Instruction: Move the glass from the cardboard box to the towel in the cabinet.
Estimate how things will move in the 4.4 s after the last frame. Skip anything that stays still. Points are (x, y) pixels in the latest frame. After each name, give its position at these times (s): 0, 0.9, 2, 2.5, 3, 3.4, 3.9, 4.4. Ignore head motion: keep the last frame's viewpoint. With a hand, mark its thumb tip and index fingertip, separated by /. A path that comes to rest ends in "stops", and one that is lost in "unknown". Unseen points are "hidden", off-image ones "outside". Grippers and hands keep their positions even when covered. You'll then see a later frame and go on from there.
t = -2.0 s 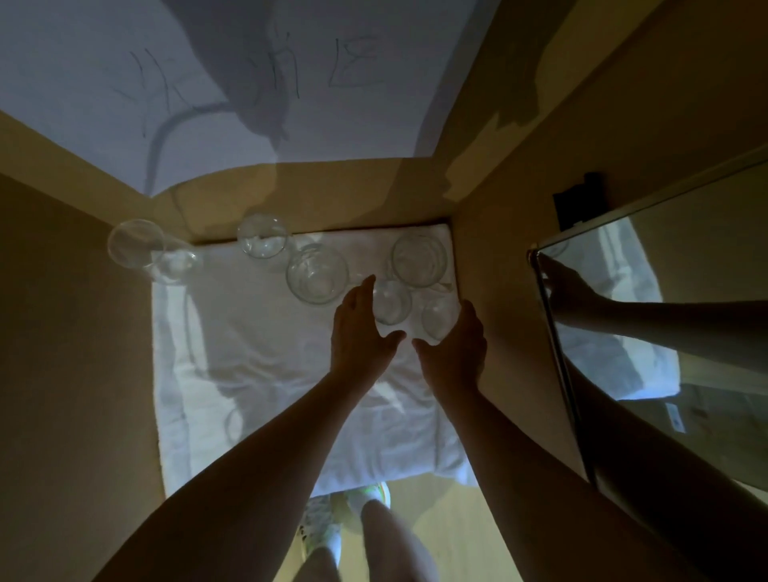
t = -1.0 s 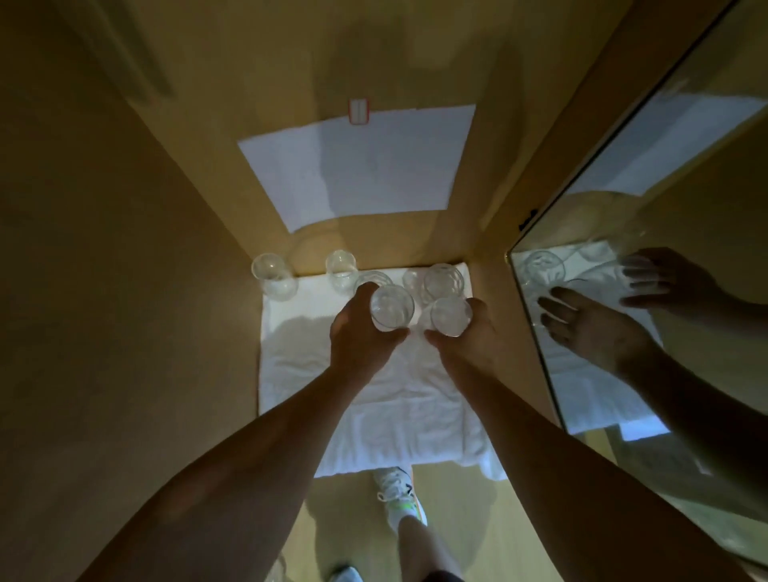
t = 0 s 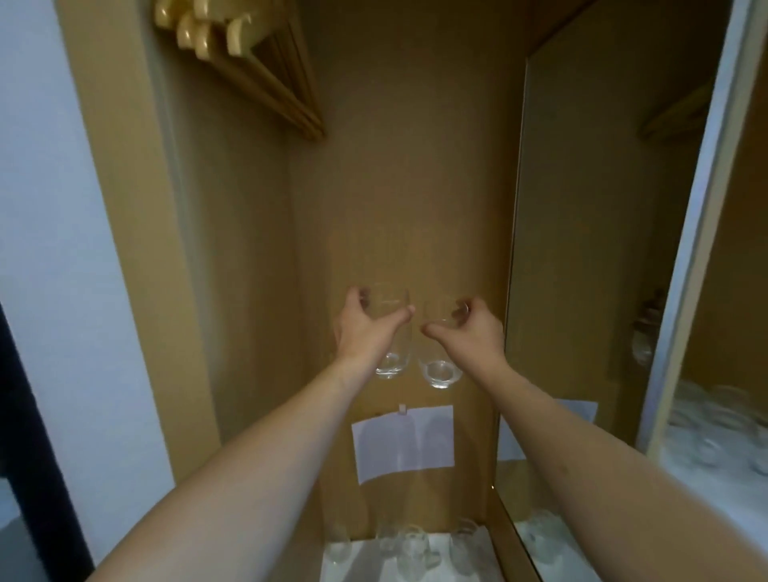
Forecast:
clear rounded tumbler: (386, 332) (589, 251) outside outside outside outside outside outside
clear rounded tumbler: (440, 342) (713, 292) outside outside outside outside outside outside
left hand: (413, 308)/(373, 294) (675, 142)/(585, 167) outside outside outside/(759, 288) outside/(756, 331) outside/(743, 387) outside/(750, 426)
right hand: (423, 325)/(455, 304) (713, 181)/(700, 208) outside outside outside outside outside outside

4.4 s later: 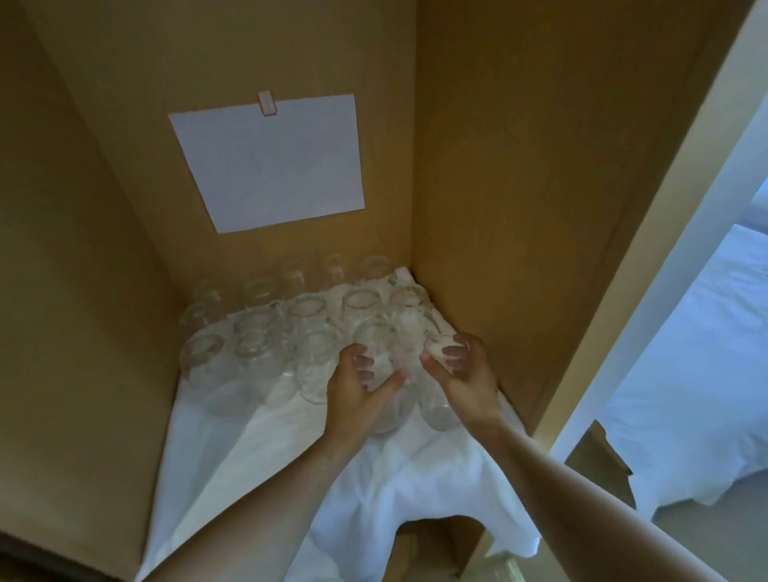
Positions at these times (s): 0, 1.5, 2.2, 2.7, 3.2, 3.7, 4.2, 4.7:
clear rounded tumbler: (384, 391) (379, 393) (378, 395) (349, 380) (284, 382) (260, 419) (231, 414) (212, 422)
clear rounded tumbler: (443, 383) (442, 346) (421, 348) (419, 339) (424, 349) stops
left hand: (406, 368)/(368, 345) (402, 375)/(364, 349) (404, 384)/(365, 354) (377, 361)/(334, 343) (296, 363)/(251, 350) (242, 417)/(196, 399) (231, 474)/(190, 452) (235, 499)/(201, 469)
right hand: (420, 355)/(450, 337) (461, 355)/(439, 324) (430, 355)/(409, 305) (405, 359)/(404, 299) (298, 425)/(314, 349) (289, 450)/(284, 381) (237, 441)/(227, 372) (197, 443)/(184, 378)

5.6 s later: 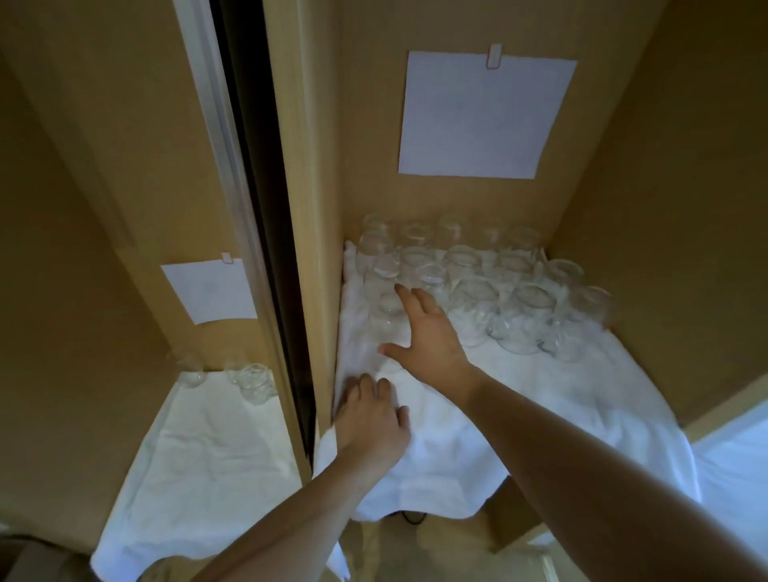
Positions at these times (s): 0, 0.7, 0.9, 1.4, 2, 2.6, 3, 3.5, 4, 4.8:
left hand: (403, 403)/(382, 386) (440, 419)/(407, 379) (473, 452)/(430, 400) (495, 546)/(438, 471) outside/(203, 506) outside outside (114, 508)/(99, 456) (159, 458)/(144, 420) (187, 388)/(179, 365)
right hand: (379, 346)/(399, 284) (463, 407)/(476, 341) (494, 447)/(507, 372) (512, 568)/(521, 460) outside/(322, 510) outside outside/(100, 573) (139, 527)/(181, 453) (185, 469)/(219, 419) (203, 405)/(236, 384)

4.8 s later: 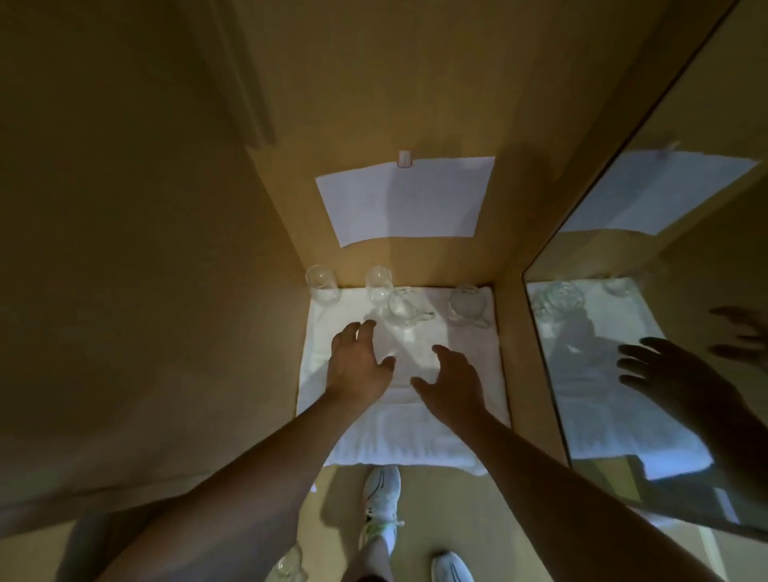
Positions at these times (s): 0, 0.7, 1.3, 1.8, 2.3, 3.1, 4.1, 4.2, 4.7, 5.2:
tall straight clear glass: (379, 284) (379, 284) (379, 284) (381, 286) (375, 318) (372, 283) hidden hidden hidden hidden
dimpled glass mug with handle: (406, 307) (406, 307) (406, 307) (417, 317) (417, 329) (466, 295) hidden hidden hidden hidden
left hand: (392, 355)/(367, 320) (378, 305)/(356, 286) (376, 301)/(359, 269) (393, 297)/(374, 275) (391, 331)/(368, 305) (410, 310)/(360, 263) unknown
right hand: (413, 374)/(438, 342) (408, 328)/(427, 310) (411, 329)/(431, 306) (407, 336)/(413, 344) (415, 347)/(414, 356) (465, 314)/(458, 328) unknown

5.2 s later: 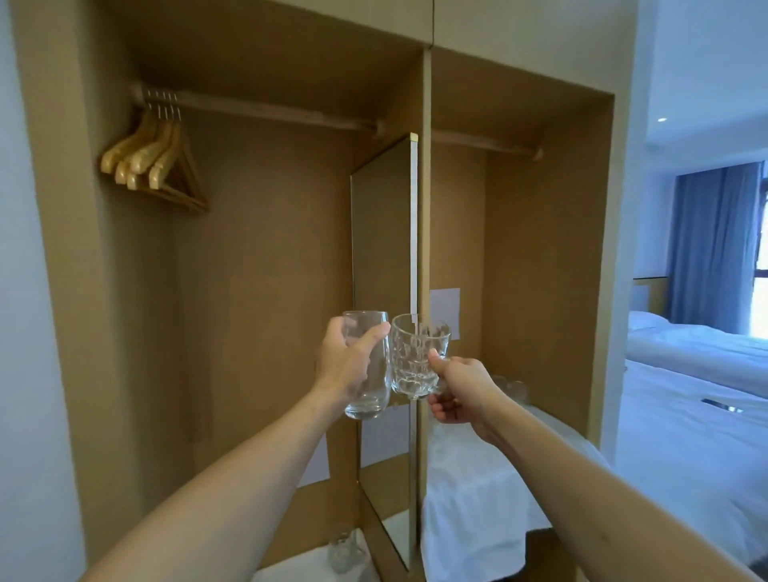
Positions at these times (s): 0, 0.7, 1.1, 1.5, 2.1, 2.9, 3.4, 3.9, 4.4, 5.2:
tall straight clear glass: (366, 364) (520, 378) (553, 387) (537, 382) (499, 382) (486, 411) (481, 430) (471, 432) (460, 417) (456, 422)
dimpled glass mug with handle: (419, 355) (575, 369) (620, 381) (599, 388) (553, 392) (516, 415) (508, 418) (499, 425) stops
left hand: (386, 322)/(366, 326) (556, 333)/(507, 333) (589, 346)/(538, 348) (568, 353)/(532, 350) (524, 359)/(492, 358) (505, 395)/(473, 389) (499, 418)/(469, 412) (498, 442)/(466, 426) (480, 429)/(451, 398) (457, 417)/(461, 401)
right hand: (429, 351)/(425, 366) (588, 363)/(587, 379) (635, 372)/(629, 392) (617, 379)/(607, 395) (559, 384)/(560, 400) (526, 406)/(534, 426) (518, 425)/(528, 437) (523, 439)/(518, 443) (514, 438)/(503, 419) (512, 441)/(501, 422)

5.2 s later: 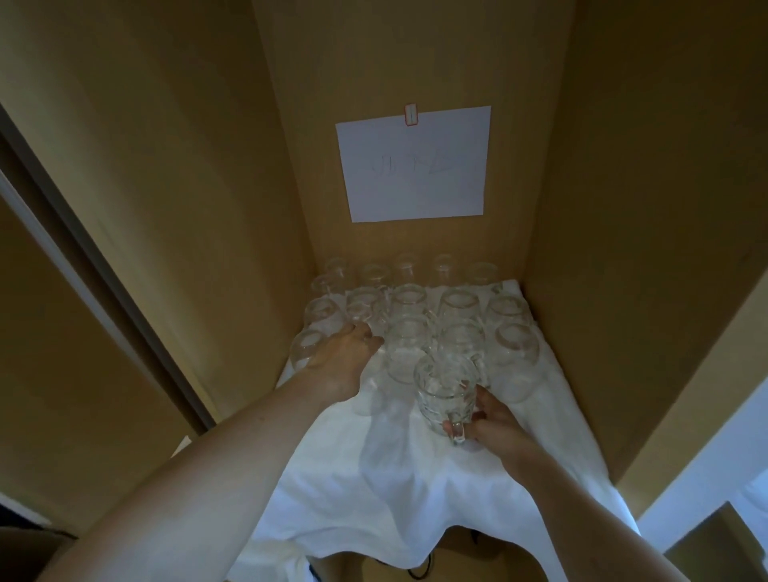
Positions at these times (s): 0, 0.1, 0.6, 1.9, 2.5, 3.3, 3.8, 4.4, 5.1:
dimpled glass mug with handle: (445, 392) (445, 393) (452, 397) (418, 388) (417, 386) (417, 386) (417, 386) (417, 386) hidden
left hand: (342, 367)/(379, 337) (343, 369)/(376, 338) (350, 372)/(381, 340) (356, 372)/(383, 332) (357, 374)/(380, 319) (313, 442)/(299, 367) (141, 570)/(129, 472) outside outside
right hand: (440, 431)/(449, 389) (442, 432)/(451, 389) (443, 436)/(467, 380) (405, 410)/(414, 340) (400, 406)/(412, 334) (336, 446)/(344, 363) (192, 580)/(216, 462) outside (28, 580)/(65, 488)

